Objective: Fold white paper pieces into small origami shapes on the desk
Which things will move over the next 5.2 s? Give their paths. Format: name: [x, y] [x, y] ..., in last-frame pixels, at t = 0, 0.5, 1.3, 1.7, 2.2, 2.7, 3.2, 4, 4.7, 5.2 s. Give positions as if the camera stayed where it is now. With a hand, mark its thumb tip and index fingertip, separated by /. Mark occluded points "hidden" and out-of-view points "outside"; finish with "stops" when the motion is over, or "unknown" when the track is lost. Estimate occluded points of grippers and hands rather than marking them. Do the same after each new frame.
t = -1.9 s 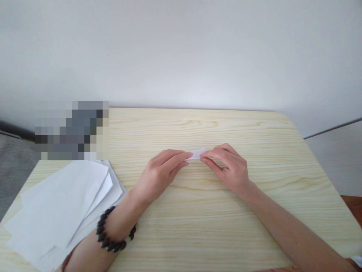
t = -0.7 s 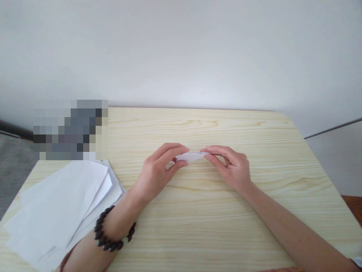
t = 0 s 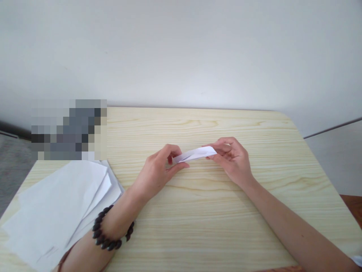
small folded white paper: [196, 153] [194, 154] [194, 156] [189, 166] [184, 172] [176, 185] [176, 187] [182, 191] [185, 198] [188, 185]
left hand: [187, 164]/[181, 156] [185, 161]/[178, 160] [188, 165]/[186, 167] [192, 174]/[189, 181] [192, 174]/[192, 175] [191, 171]/[191, 178] [191, 173]/[192, 179] [193, 174]/[192, 178] [195, 176]/[192, 182] [195, 172]/[194, 176]
right hand: [209, 156]/[214, 147] [208, 158]/[207, 155] [206, 157]/[206, 150] [204, 165]/[201, 158] [201, 172]/[199, 167] [200, 178]/[196, 179] [200, 176]/[194, 176] [198, 177]/[196, 173] [199, 177]/[199, 183] [202, 166]/[201, 173]

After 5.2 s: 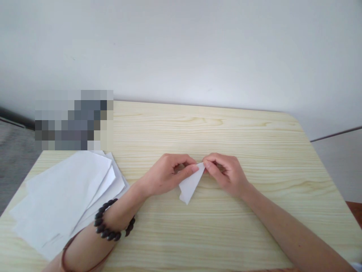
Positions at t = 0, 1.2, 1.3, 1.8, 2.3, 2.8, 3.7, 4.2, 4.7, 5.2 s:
small folded white paper: [191, 181] [197, 149] [199, 148] [202, 159] [205, 159] [200, 162] [198, 151] [197, 150] [199, 155] [198, 160]
left hand: [199, 169]/[197, 173] [191, 154]/[188, 150] [190, 152]/[187, 147] [192, 155]/[189, 153] [192, 161]/[194, 157] [193, 157]/[193, 166] [186, 153]/[185, 157] [189, 155]/[182, 154] [190, 160]/[190, 177] [192, 170]/[189, 184]
right hand: [205, 163]/[205, 170] [209, 153]/[204, 159] [211, 152]/[205, 158] [204, 159]/[203, 159] [207, 157]/[203, 150] [206, 162]/[202, 156] [222, 144]/[202, 149] [210, 154]/[205, 159] [209, 156]/[204, 165] [207, 159]/[207, 174]

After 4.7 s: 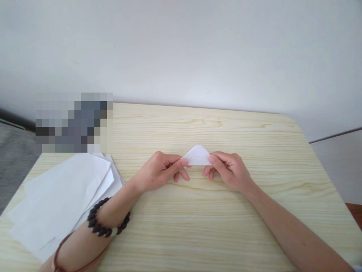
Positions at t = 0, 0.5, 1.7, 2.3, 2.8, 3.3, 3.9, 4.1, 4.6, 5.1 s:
small folded white paper: [198, 156] [197, 162] [194, 158] [193, 162] [199, 163] [193, 164] [195, 161] [195, 159] [194, 162] [191, 166]
left hand: [189, 162]/[189, 179] [191, 171]/[188, 186] [193, 165]/[194, 148] [196, 167]/[195, 149] [195, 167]/[204, 147] [184, 163]/[195, 149] [195, 166]/[194, 145] [187, 165]/[194, 147] [191, 158]/[192, 147] [191, 155]/[191, 150]
right hand: [208, 158]/[203, 167] [206, 161]/[206, 176] [204, 170]/[202, 154] [201, 171]/[205, 166] [203, 161]/[207, 172] [202, 162]/[204, 173] [209, 162]/[199, 160] [210, 162]/[199, 161] [208, 165]/[196, 164] [207, 169]/[195, 170]

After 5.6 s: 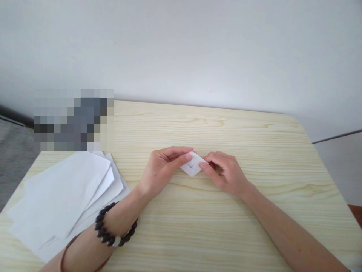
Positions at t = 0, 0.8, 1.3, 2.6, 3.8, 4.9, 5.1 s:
small folded white paper: [193, 165] [192, 171] [195, 162] [199, 170] [197, 164] [193, 177] [196, 168]
left hand: [194, 157]/[194, 151] [197, 158]/[196, 159] [201, 165]/[199, 155] [201, 180]/[196, 178] [200, 174]/[197, 172] [196, 162]/[196, 169] [193, 163]/[193, 156]
right hand: [201, 165]/[205, 171] [201, 168]/[207, 177] [205, 162]/[210, 174] [204, 163]/[208, 170] [205, 159]/[206, 166] [198, 171]/[208, 181] [202, 164]/[209, 175]

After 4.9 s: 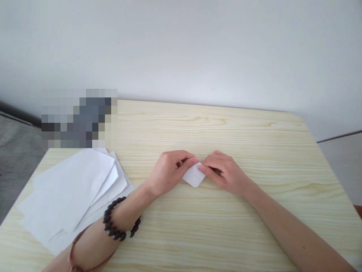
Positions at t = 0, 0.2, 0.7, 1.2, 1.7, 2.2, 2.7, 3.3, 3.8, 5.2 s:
small folded white paper: [195, 175] [198, 165] [199, 161] [200, 161] [199, 160] [199, 160] [198, 161] [197, 161] [197, 162] [196, 159]
left hand: [198, 160]/[197, 166] [195, 161]/[195, 154] [191, 166]/[195, 159] [191, 166]/[198, 160] [189, 163]/[194, 162] [189, 158]/[189, 159] [190, 155]/[186, 158] [189, 154]/[185, 158] [189, 156]/[184, 157] [187, 153]/[189, 145]
right hand: [200, 169]/[210, 178] [203, 161]/[211, 173] [207, 169]/[203, 157] [211, 163]/[203, 161] [208, 161]/[205, 160] [205, 155]/[208, 160] [206, 156]/[210, 159] [206, 156]/[208, 160] [205, 156]/[209, 160] [217, 164]/[206, 159]

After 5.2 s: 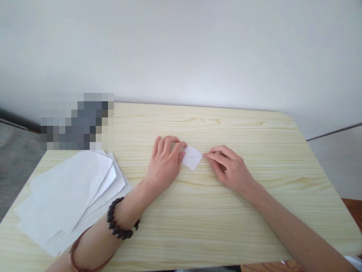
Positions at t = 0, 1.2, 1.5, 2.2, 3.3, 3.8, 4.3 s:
small folded white paper: [192, 158] [189, 151] [189, 155] [193, 156] [194, 159] [193, 160] [192, 167]
left hand: [183, 152]/[185, 145] [191, 154]/[185, 139] [191, 154]/[192, 152] [192, 152]/[198, 155] [193, 156]/[197, 156] [193, 158]/[193, 171] [193, 158]/[194, 167]
right hand: [212, 162]/[202, 157] [196, 155]/[202, 152] [195, 156]/[201, 158] [201, 153]/[208, 163] [200, 154]/[210, 163] [199, 156]/[211, 164] [197, 164]/[207, 169]

